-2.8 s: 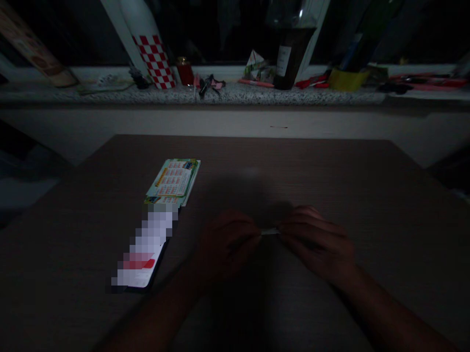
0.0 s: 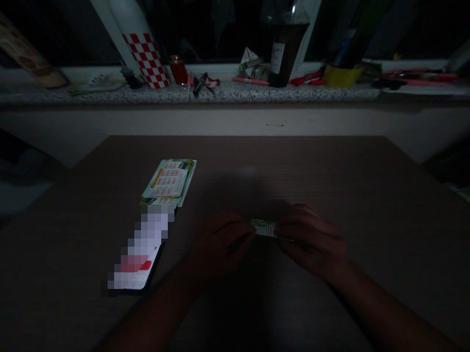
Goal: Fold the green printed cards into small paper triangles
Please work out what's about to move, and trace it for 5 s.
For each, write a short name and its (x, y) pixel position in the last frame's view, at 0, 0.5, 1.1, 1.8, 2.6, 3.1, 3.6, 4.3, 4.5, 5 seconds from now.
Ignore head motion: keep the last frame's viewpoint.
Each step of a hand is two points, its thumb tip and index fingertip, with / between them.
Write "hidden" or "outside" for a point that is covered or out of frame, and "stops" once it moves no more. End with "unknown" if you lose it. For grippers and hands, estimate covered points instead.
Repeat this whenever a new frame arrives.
small green printed paper card: (267, 229) (267, 222) (272, 242) (269, 230) (270, 236) (268, 234) (264, 229) (261, 233) (261, 248) (256, 242)
left hand: (252, 237)/(255, 235) (257, 230)/(255, 238) (262, 250)/(263, 253) (251, 239)/(252, 241) (265, 249)/(268, 249) (260, 243)/(262, 243) (260, 235)/(252, 219) (251, 231)/(258, 225) (260, 238)/(267, 233) (250, 233)/(254, 230)
right hand: (279, 238)/(276, 236) (280, 237)/(278, 229) (278, 245)/(275, 244) (287, 232)/(282, 222) (278, 245)/(275, 241) (295, 219)/(297, 222) (274, 231)/(273, 232) (272, 237)/(266, 219) (269, 235)/(266, 234) (263, 236)/(263, 233)

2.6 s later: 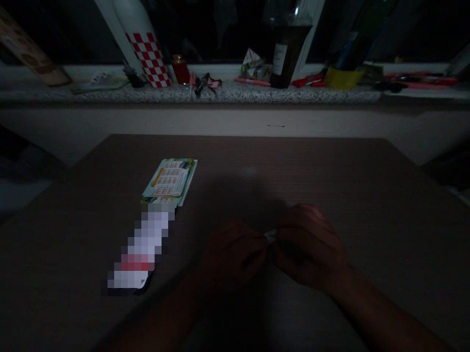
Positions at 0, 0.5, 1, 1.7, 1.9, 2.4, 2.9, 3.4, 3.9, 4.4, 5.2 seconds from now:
small green printed paper card: (270, 237) (269, 235) (265, 229) (262, 234) (261, 248) (257, 242) (263, 235) (259, 236) (258, 232) stops
left hand: (265, 250)/(269, 249) (260, 244)/(262, 244) (261, 236)/(253, 219) (252, 231)/(259, 226) (260, 238)/(267, 234) (251, 233)/(255, 230) (257, 254)/(264, 247) (251, 255)/(263, 249) (248, 245)/(255, 247) (251, 235)/(247, 237) (250, 230)/(247, 235)
right hand: (278, 245)/(276, 242) (295, 220)/(298, 223) (275, 232)/(274, 233) (273, 238)/(266, 220) (269, 236)/(266, 234) (263, 236)/(263, 234) (272, 233)/(273, 233) (271, 242)/(261, 230) (267, 243)/(259, 233) (269, 243)/(259, 230) (266, 242)/(260, 229)

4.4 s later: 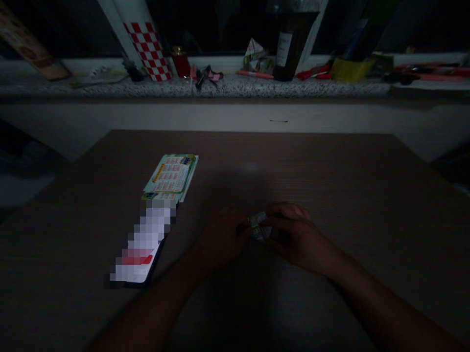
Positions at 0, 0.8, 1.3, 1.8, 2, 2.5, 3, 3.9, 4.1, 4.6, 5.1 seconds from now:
left hand: (252, 231)/(248, 233) (251, 227)/(248, 231) (251, 226)/(248, 231) (252, 225)/(248, 231) (252, 225)/(248, 231) (253, 226)/(248, 230) (253, 226)/(247, 230) (252, 225)/(248, 230) (254, 229)/(249, 232) (247, 230)/(244, 227) (231, 229)/(235, 230)

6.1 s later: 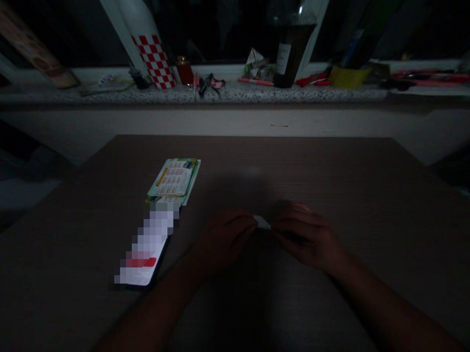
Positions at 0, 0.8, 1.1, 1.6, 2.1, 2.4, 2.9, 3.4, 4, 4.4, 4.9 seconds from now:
small green printed paper card: (261, 223) (264, 225) (264, 225) (277, 216) (270, 227) (277, 219) (270, 221) (265, 231) (266, 232) (264, 232) (262, 231)
left hand: (252, 230)/(259, 225) (264, 235)/(267, 235) (267, 238)/(268, 237) (240, 218)/(241, 219) (260, 231)/(261, 233) (237, 214)/(240, 215) (251, 224)/(254, 223) (253, 238)/(262, 225) (259, 243)/(259, 239) (256, 243)/(256, 243) (255, 240)/(254, 241)
right hand: (277, 235)/(273, 234) (275, 239)/(274, 242) (275, 243)/(274, 244) (288, 235)/(291, 239) (278, 240)/(280, 244) (291, 235)/(296, 240) (284, 225)/(284, 218) (272, 235)/(265, 229) (271, 245)/(262, 231) (271, 246)/(261, 236) (270, 240)/(262, 236)

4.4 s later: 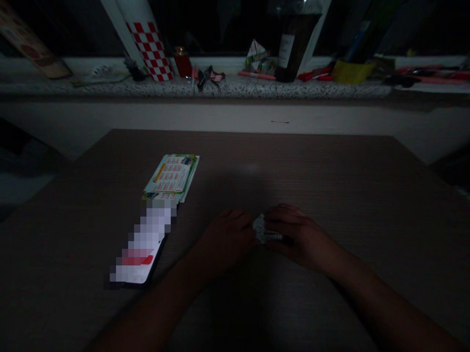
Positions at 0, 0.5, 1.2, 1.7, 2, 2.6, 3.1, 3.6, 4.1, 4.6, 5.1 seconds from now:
small green printed paper card: (263, 230) (261, 229) (263, 229) (263, 230) (264, 229) (266, 231) (261, 223) (252, 226) (253, 226) (256, 225) (260, 231)
left hand: (255, 240)/(255, 241) (254, 238)/(253, 239) (255, 230)/(253, 230) (256, 228)/(253, 229) (256, 228)/(253, 228) (258, 229)/(253, 228) (265, 225)/(250, 219) (237, 225)/(230, 227) (233, 225)/(235, 221) (250, 229)/(247, 219) (252, 229)/(252, 221)
right hand: (270, 244)/(261, 234) (269, 238)/(261, 234) (270, 232)/(260, 224) (266, 232)/(261, 223) (270, 231)/(261, 222) (284, 232)/(264, 219) (275, 228)/(256, 212) (276, 227)/(256, 212) (277, 228)/(257, 206) (276, 230)/(255, 204) (268, 229)/(258, 205)

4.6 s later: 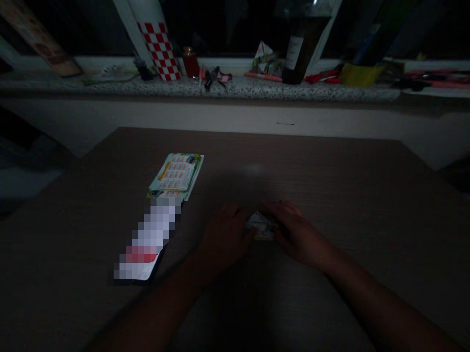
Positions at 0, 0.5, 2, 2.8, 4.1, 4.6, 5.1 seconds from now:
left hand: (254, 229)/(251, 219) (255, 230)/(256, 222) (267, 225)/(262, 211) (265, 224)/(263, 221) (267, 231)/(266, 229) stops
right hand: (280, 232)/(260, 205) (272, 230)/(263, 205) (269, 227)/(270, 221) (282, 225)/(280, 214) (280, 231)/(283, 243) (277, 229)/(284, 246) (287, 222)/(285, 232)

